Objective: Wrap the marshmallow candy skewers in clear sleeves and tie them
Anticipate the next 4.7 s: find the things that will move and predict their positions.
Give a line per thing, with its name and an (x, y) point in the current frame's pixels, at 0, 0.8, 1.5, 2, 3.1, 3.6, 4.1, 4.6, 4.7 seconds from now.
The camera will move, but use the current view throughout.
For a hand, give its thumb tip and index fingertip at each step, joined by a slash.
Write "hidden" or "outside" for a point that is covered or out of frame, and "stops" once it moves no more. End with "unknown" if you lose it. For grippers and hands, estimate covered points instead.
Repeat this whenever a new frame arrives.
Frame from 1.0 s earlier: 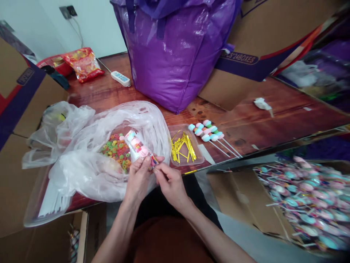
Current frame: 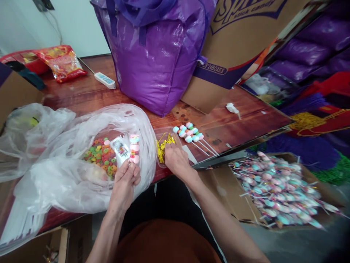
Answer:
pastel marshmallow skewer: (135, 150) (143, 149) (146, 152) (147, 150) hidden hidden hidden hidden hidden
clear printed candy sleeve: (135, 148) (144, 147) (147, 149) (148, 148) hidden hidden hidden hidden hidden
clear printed candy sleeve: hidden hidden hidden hidden hidden hidden (128, 146) (145, 161) (145, 163)
left hand: (139, 163)/(136, 168) (141, 162)/(139, 164) (144, 166)/(143, 169) (146, 164)/(144, 164) unknown
right hand: (170, 152)/(165, 152) (144, 163)/(144, 168) (148, 166)/(150, 172) (147, 161)/(149, 168) unknown

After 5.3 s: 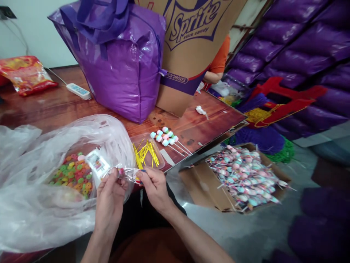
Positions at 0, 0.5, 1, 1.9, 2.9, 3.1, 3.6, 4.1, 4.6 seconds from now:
clear printed candy sleeve: (128, 174) (121, 168) (112, 163) (119, 160) (117, 168) (117, 168) (112, 164) (115, 160) (109, 160)
pastel marshmallow skewer: (159, 139) (159, 139) (158, 143) (158, 149) (132, 170) (131, 171) (123, 171) (120, 163) (110, 161)
left hand: (119, 168)/(117, 172) (111, 163)/(107, 170) (100, 161)/(99, 166) (107, 158)/(106, 162) (103, 161)/(103, 166) (103, 162)/(104, 165) (116, 163)/(119, 164) (124, 165)/(128, 167) (123, 170)/(128, 171)
right hand: (139, 171)/(149, 186) (173, 145)/(170, 148) (173, 155)/(171, 156) (174, 162)/(172, 165) (153, 176)/(150, 181) (151, 177)/(149, 184) (140, 186)/(136, 192) (131, 178)/(129, 185) (130, 185)/(127, 192)

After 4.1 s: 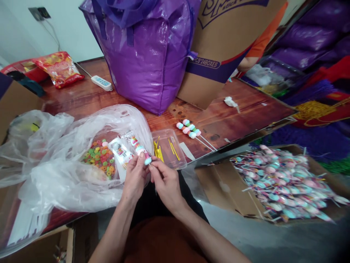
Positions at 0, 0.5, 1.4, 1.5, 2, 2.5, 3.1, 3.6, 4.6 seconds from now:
clear printed candy sleeve: (137, 148) (131, 148) (122, 150) (120, 150) (114, 147) (134, 146) (136, 145) (145, 146) (144, 148)
pastel marshmallow skewer: (141, 151) (132, 148) (122, 150) (120, 149) (116, 148) (135, 148) (136, 146) (145, 147) (144, 149)
gold twist tie: hidden hidden hidden hidden hidden hidden (163, 154) (140, 164) (143, 169)
left hand: (145, 153)/(149, 156) (145, 158)/(148, 160) (138, 165)/(143, 159) (136, 166)/(140, 162) (126, 165)/(130, 163) (137, 164)/(135, 166) (137, 161)/(131, 159) (143, 165)/(138, 163) (144, 166)/(142, 169)
right hand: (152, 167)/(149, 172) (150, 173)/(147, 179) (138, 167)/(140, 176) (136, 166)/(139, 177) (150, 167)/(149, 177) (163, 154)/(160, 157) (165, 149)/(163, 155) (144, 162)/(146, 164) (148, 166)/(150, 173)

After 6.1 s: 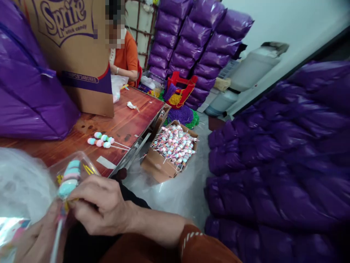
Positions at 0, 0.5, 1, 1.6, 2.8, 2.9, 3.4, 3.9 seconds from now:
clear printed candy sleeve: (71, 177) (161, 132) hidden hidden hidden hidden hidden hidden
pastel marshmallow skewer: (71, 179) (161, 133) hidden hidden hidden hidden hidden hidden
clear printed candy sleeve: hidden hidden outside (6, 235) (21, 218) (17, 220) (7, 221) (7, 230)
pastel marshmallow skewer: (99, 143) (99, 143) (99, 143) (99, 143) (99, 143) (99, 143) (60, 186) (44, 214)
right hand: (73, 198)/(67, 204) (159, 148)/(154, 153) unknown

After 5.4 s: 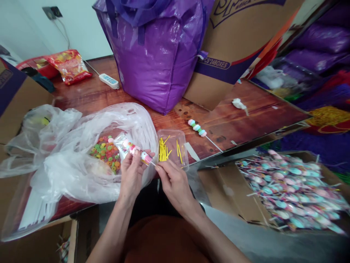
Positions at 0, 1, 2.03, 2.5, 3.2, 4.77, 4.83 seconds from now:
clear printed candy sleeve: (137, 152) (116, 145) (142, 138) (154, 140) (153, 146) (165, 147) (168, 151)
pastel marshmallow skewer: (138, 153) (117, 147) (142, 139) (154, 142) (153, 147) (158, 147) (163, 151)
gold twist tie: hidden hidden (169, 146) (148, 157) (150, 166) hidden hidden
left hand: (140, 150)/(141, 151) (131, 163)/(132, 157) (145, 154)/(140, 155) (152, 159)/(147, 159) (151, 162)/(149, 165) unknown
right hand: (160, 167)/(156, 173) (151, 163)/(151, 172) (175, 148)/(171, 150) (155, 158)/(154, 163) (155, 163)/(157, 168) (177, 166)/(174, 173) (183, 172)/(179, 179)

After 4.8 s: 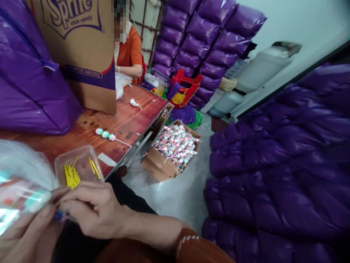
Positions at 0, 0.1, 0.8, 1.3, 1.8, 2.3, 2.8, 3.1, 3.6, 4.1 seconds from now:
clear printed candy sleeve: (22, 197) (34, 198) hidden hidden hidden hidden hidden hidden hidden hidden
pastel marshmallow skewer: (23, 198) (35, 198) hidden hidden hidden hidden hidden hidden hidden hidden
clear printed candy sleeve: hidden hidden outside outside (22, 217) (44, 204) (31, 196) (27, 197) (27, 198) (42, 202)
pastel marshmallow skewer: (106, 134) (106, 134) (106, 134) (106, 134) (106, 134) (106, 134) (106, 134) (103, 136) (75, 178) (61, 196)
right hand: (56, 207)/(56, 216) (69, 206)/(70, 216) unknown

